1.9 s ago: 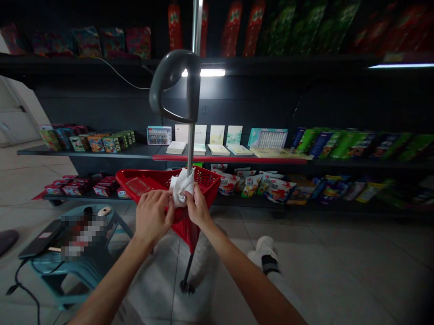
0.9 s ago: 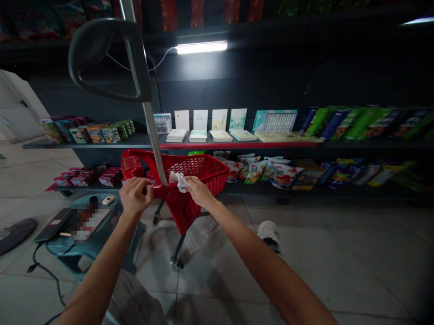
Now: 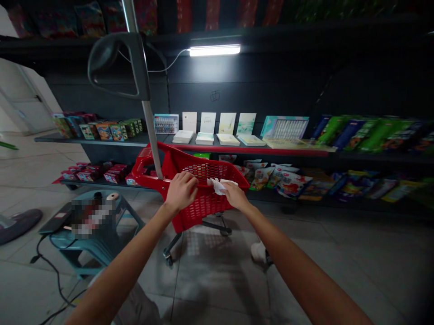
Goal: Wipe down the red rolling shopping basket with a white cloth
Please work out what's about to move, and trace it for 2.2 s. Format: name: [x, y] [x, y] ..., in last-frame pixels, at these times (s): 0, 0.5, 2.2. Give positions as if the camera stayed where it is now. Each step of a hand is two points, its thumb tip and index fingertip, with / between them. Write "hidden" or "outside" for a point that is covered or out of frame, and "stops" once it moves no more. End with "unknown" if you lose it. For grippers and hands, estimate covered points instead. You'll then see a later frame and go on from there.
white cloth: [219, 186] [217, 185] [204, 186]
left hand: [195, 187]/[197, 185] [198, 181]/[192, 185] [194, 178]/[188, 180]
right hand: [222, 189]/[217, 183] [222, 188]/[218, 183] [211, 191]/[205, 186]

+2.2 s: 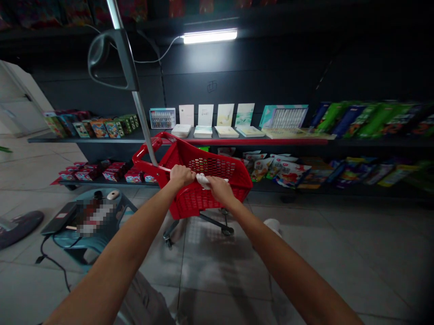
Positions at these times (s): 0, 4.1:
red shopping cart: [198, 188] [216, 184]
left hand: [194, 172]/[187, 175] [215, 170]/[210, 174]

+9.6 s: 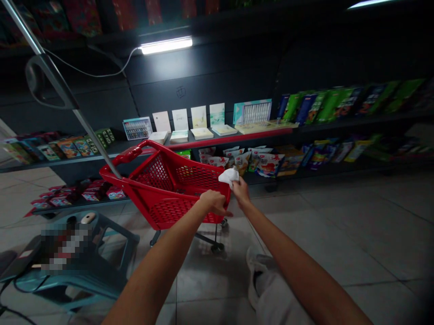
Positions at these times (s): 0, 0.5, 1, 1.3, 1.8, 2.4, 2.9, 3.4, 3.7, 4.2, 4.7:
red shopping cart: [174, 192] [174, 191] [173, 190] [174, 190] [175, 191] [175, 193] [176, 195] [179, 194] [189, 192] [194, 195] [200, 196]
white cloth: hidden hidden [223, 221] [235, 195] [227, 189] [227, 187] [220, 190] [203, 220] [195, 219] [186, 222] [181, 224]
left hand: [233, 217]/[219, 207] [233, 215]/[220, 206] [230, 206]/[216, 205] [228, 204]/[217, 204] [228, 205]/[222, 201] [224, 215]/[212, 213] [211, 234]/[199, 227] [204, 239]/[192, 231] [200, 224]/[187, 228] [184, 197]/[186, 200] [180, 196]/[179, 188]

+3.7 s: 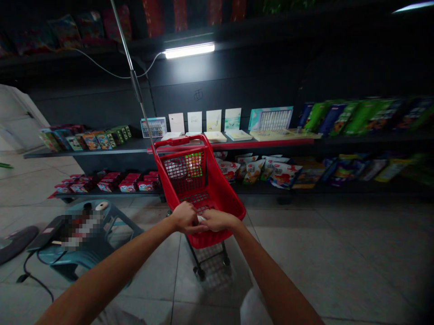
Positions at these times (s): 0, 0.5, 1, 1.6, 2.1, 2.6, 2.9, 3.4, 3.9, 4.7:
red shopping cart: [198, 192] [203, 196] [208, 198] [203, 205] [205, 205] [203, 210] [204, 206] [204, 204] [203, 205] [207, 204]
white cloth: [201, 219] [192, 221] [188, 223] [198, 202] [204, 192] [184, 154] [186, 165] [192, 162] [199, 160] [197, 192]
left hand: [206, 226]/[193, 227] [193, 197]/[194, 200] [189, 195]/[188, 188] [179, 175]/[175, 175] stops
right hand: [201, 224]/[205, 228] [190, 217]/[193, 222] [186, 227]/[189, 231] [200, 200]/[197, 201] [209, 185]/[206, 184] [179, 167]/[177, 156] [184, 175]/[179, 168] unknown

